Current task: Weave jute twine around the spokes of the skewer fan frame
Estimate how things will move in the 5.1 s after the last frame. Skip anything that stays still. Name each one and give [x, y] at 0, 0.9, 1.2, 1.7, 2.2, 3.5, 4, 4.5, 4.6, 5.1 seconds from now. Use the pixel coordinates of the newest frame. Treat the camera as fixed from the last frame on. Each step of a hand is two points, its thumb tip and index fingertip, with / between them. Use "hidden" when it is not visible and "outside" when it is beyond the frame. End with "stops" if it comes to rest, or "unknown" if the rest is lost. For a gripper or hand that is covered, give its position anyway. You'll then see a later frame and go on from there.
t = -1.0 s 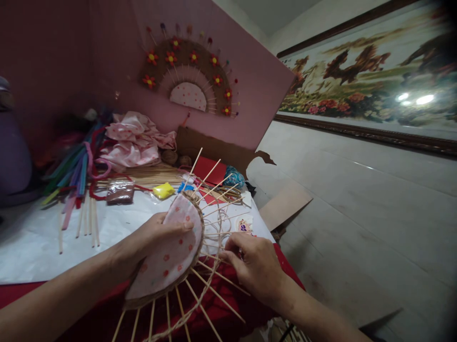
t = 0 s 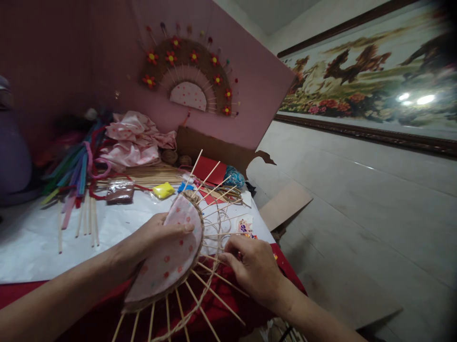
right hand: [224, 254]/[229, 258] [224, 255]/[227, 259] [223, 255]/[227, 259] [223, 255]/[227, 258] [222, 255]/[227, 258] [221, 255]/[226, 259] [221, 256]/[225, 258] [221, 254]/[227, 258] [222, 253]/[226, 258] [233, 245]/[232, 245]

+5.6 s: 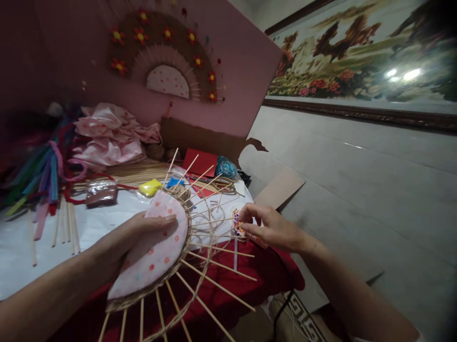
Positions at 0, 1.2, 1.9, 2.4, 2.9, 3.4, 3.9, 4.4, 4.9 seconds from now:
skewer fan frame with pink dotted base: [163, 252] [159, 245] [158, 248] [156, 251] [157, 254] [157, 258] [152, 249] stops
jute twine: [214, 228] [210, 225] [212, 219] [213, 219] [213, 218] [211, 221] [206, 218] stops
floral hot glue gun: [239, 224] [239, 224] [239, 224] [239, 224] [239, 224] [239, 224] [239, 224] [247, 230] [248, 225]
left hand: [176, 220]/[182, 229] [170, 214]/[174, 217] [176, 216]/[181, 214] [173, 216]/[181, 219] [177, 221]/[186, 215] [165, 217]/[171, 225] [156, 206]/[159, 207] [152, 204]/[155, 201] [153, 205]/[156, 202]
right hand: [244, 225]/[242, 225] [256, 230]/[257, 231] [247, 203]/[248, 201] [221, 204]/[223, 207] [202, 205]/[206, 207] [203, 208]/[207, 210] [241, 204]/[241, 206] [247, 245]/[244, 226] [251, 236]/[252, 224]

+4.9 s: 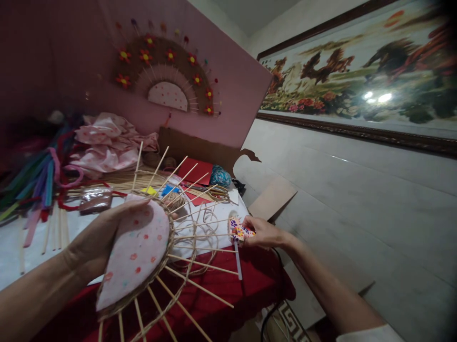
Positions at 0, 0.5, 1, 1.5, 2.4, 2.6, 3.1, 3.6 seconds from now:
skewer fan frame with pink dotted base: [146, 253] [138, 242] [143, 251] [145, 257] [146, 262] stops
floral hot glue gun: [240, 231] [246, 223] [259, 216] [240, 223] [225, 225] stops
left hand: [150, 211]/[153, 209] [134, 198]/[139, 195] [147, 208]/[152, 206] [151, 212]/[158, 214] [154, 211]/[164, 219] stops
right hand: [244, 244]/[245, 232] [245, 232]/[245, 227] [259, 220]/[253, 219] [245, 232]/[236, 250] [228, 231]/[229, 255] stops

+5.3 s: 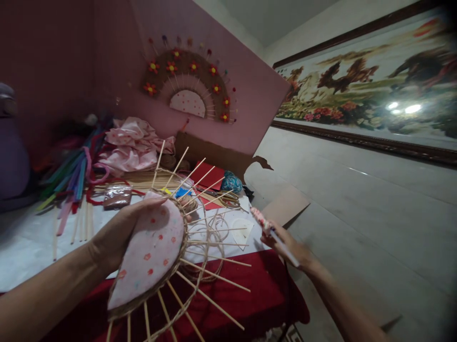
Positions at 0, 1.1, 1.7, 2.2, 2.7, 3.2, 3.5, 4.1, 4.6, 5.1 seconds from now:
skewer fan frame with pink dotted base: [159, 253] [154, 265] [155, 268] stops
floral hot glue gun: [265, 226] hidden [265, 256] stops
left hand: [168, 206]/[174, 209] [171, 203]/[189, 206] [173, 210]/[188, 217] [175, 211]/[192, 213] unknown
right hand: [262, 236]/[260, 231] [226, 223]/[228, 227] [222, 224]/[224, 228] [219, 224]/[221, 231] [216, 225]/[219, 233] [215, 227]/[221, 234] [216, 229]/[220, 235] [214, 237]/[222, 233] [214, 236]/[223, 231] [219, 232]/[211, 237]

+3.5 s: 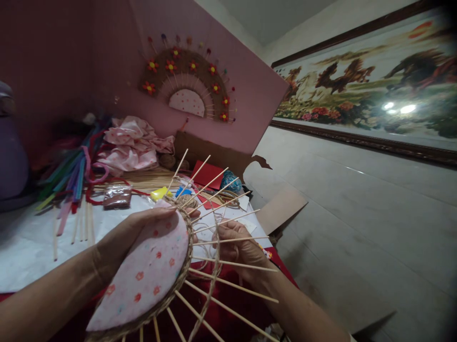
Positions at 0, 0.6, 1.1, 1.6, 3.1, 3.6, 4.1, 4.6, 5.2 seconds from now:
left hand: [176, 211]/[184, 220] [176, 210]/[194, 213] [181, 209]/[195, 212] [180, 208]/[195, 211] [185, 214]/[198, 218] [185, 215]/[198, 221] [183, 214]/[198, 217] [182, 217]/[196, 226] [188, 214]/[198, 220]
right hand: [218, 228]/[222, 233] [216, 235]/[224, 231] [216, 234]/[225, 229] [221, 231]/[213, 236] [221, 245]/[212, 237] [224, 254]/[213, 237] [259, 212]/[235, 213] [229, 247]/[224, 244] [222, 248]/[217, 247]

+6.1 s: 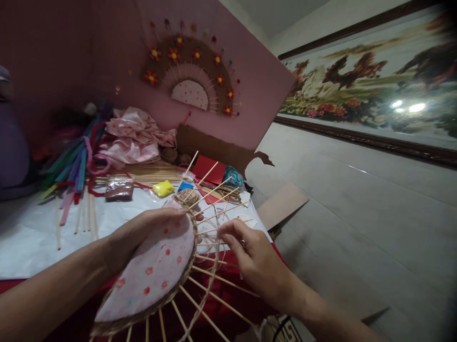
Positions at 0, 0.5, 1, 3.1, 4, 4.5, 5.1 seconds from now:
skewer fan frame with pink dotted base: [166, 267] [165, 267] [166, 266] [152, 247] [159, 261] [156, 264] [157, 269]
jute twine: [217, 234] [218, 236] [218, 236] [216, 223] [223, 221] [221, 217] [221, 223]
left hand: [191, 209]/[202, 214] [188, 210]/[202, 220] [189, 209]/[201, 216] [166, 194]/[172, 190] [184, 207]/[197, 207] [184, 208]/[200, 208] [190, 210]/[206, 207]
right hand: [229, 236]/[221, 239] [238, 254]/[220, 248] [236, 250]/[221, 245] [244, 215]/[246, 221] [260, 187]/[261, 185] [225, 205]/[225, 205] [196, 213]/[201, 214]

